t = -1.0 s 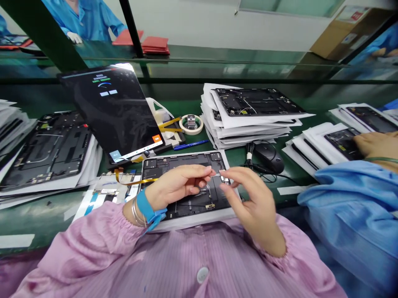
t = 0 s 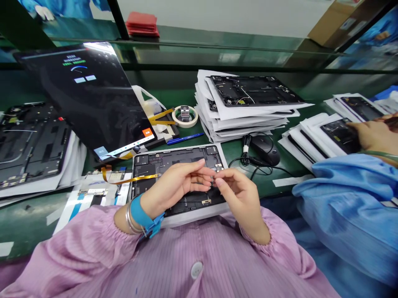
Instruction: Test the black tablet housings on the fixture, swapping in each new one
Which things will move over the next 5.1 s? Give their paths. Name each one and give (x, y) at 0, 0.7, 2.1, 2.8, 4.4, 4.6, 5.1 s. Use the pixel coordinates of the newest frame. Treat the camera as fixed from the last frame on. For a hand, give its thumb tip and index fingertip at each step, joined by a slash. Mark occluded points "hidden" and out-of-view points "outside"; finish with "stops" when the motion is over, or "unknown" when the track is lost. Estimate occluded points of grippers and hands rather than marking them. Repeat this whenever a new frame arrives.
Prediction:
left hand: (204, 160)/(215, 172) (216, 175)/(219, 179) (217, 169)/(211, 163) (213, 174)/(209, 171) (196, 152)/(189, 156) (196, 150)/(190, 152) (200, 150)/(190, 153)
right hand: (217, 179)/(215, 179) (318, 137)/(315, 144) (315, 120)/(310, 123) (311, 118)/(302, 124) (263, 187)/(259, 189) (302, 195)/(292, 195) (256, 191)/(247, 189)

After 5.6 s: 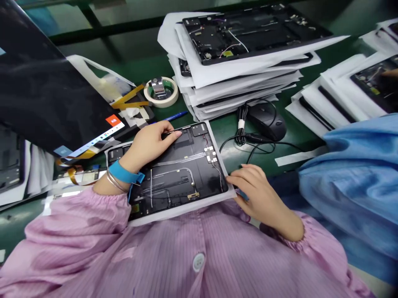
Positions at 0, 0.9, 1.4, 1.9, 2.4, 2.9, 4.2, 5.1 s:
black cable with plug: (225, 170) (225, 170) (225, 170) (239, 163) (224, 150) (219, 149) (228, 145) (225, 151)
left hand: (181, 132)/(172, 136) (182, 128)/(175, 132) (181, 130)/(176, 134) (182, 130)/(174, 136) (182, 131)/(175, 136) (184, 133)/(177, 136) (180, 128)/(179, 130) (178, 133)/(177, 137)
right hand: (235, 189)/(223, 182) (234, 188)/(227, 177) (234, 182)/(227, 171) (246, 168)/(236, 166) (224, 150)/(222, 152) (223, 152)/(220, 157) (225, 155)/(220, 151) (230, 153)/(219, 146)

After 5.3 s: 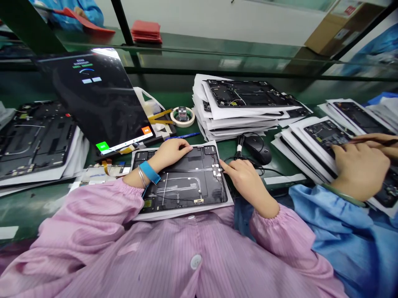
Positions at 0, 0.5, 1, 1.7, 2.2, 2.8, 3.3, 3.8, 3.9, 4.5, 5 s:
black cable with plug: (224, 169) (223, 169) (223, 173) (233, 193) (226, 172) (220, 167) (219, 169) (219, 168) (218, 167) (222, 170) (222, 170)
left hand: (192, 147)/(189, 151) (192, 147)/(190, 151) (192, 149)/(191, 152) (192, 149)/(189, 153) (192, 149)/(189, 153) (188, 141)/(187, 142) (99, 140)/(59, 114) unknown
right hand: (229, 169)/(220, 162) (224, 172)/(218, 165) (225, 174)/(220, 173) (238, 198)/(230, 194) (226, 169)/(227, 172) (222, 166)/(221, 165) (223, 165)/(222, 166) (225, 164)/(225, 164) (225, 164)/(225, 164) unknown

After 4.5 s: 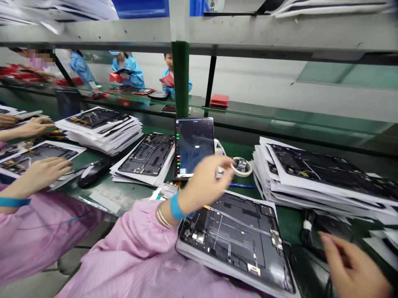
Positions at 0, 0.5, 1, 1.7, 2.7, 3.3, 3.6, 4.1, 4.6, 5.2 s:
black wired mouse: (336, 232) (339, 238) (336, 239) stops
black cable with plug: (289, 246) (289, 246) (294, 246) (394, 287) (289, 248) (289, 249) (289, 249) (289, 249) (287, 250) (277, 255)
left hand: (225, 170)/(228, 164) (246, 203)/(241, 198) (247, 199)/(244, 200) (245, 202)/(242, 203) (245, 203)/(241, 204) (246, 203)/(242, 204) (248, 202)/(245, 201) (250, 204)/(244, 202) (249, 206)/(244, 202) (248, 191)/(247, 186)

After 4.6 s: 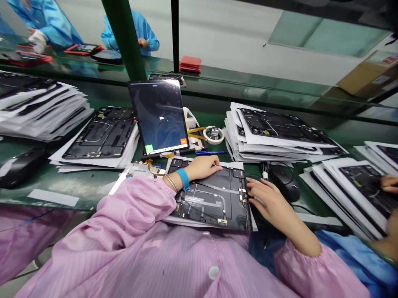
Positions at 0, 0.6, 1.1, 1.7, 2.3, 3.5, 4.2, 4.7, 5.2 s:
black tablet housing on white sheet: (208, 195) (208, 195) (208, 195) (208, 195) (208, 195) (207, 195) (77, 111) (91, 129) (99, 138)
black tablet housing on white sheet: (283, 128) (283, 128) (283, 128) (283, 128) (283, 128) (283, 128) (283, 128) (283, 128) (291, 127)
orange flex cable: (155, 173) (155, 173) (155, 173) (179, 181) (173, 176) hidden (174, 168) (174, 168) hidden
blue pen: (210, 152) (213, 154) (230, 159) (270, 184) (273, 185) (210, 155) stops
left hand: (222, 168)/(218, 166) (218, 154)/(218, 150) (147, 145)/(141, 145) (190, 186)/(186, 181) (186, 177)/(184, 181) (176, 143)/(176, 145) (43, 118)/(52, 109) unknown
right hand: (252, 196)/(249, 199) (243, 180)/(238, 171) (229, 160)/(232, 159) (247, 180)/(248, 183) (248, 180)/(248, 185) (211, 162)/(215, 163) (218, 151)/(226, 133) (251, 181)/(251, 171) (261, 139)/(257, 137)

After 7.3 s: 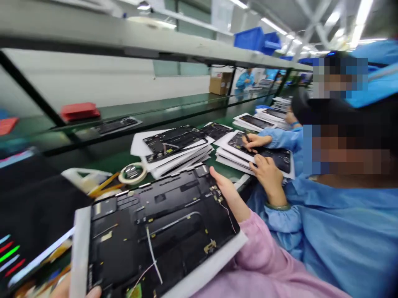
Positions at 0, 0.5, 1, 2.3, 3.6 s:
black tablet housing on white sheet: (159, 232) hidden hidden (134, 246) (134, 246)
orange flex cable: hidden (89, 241) (56, 233) (33, 283) (31, 285)

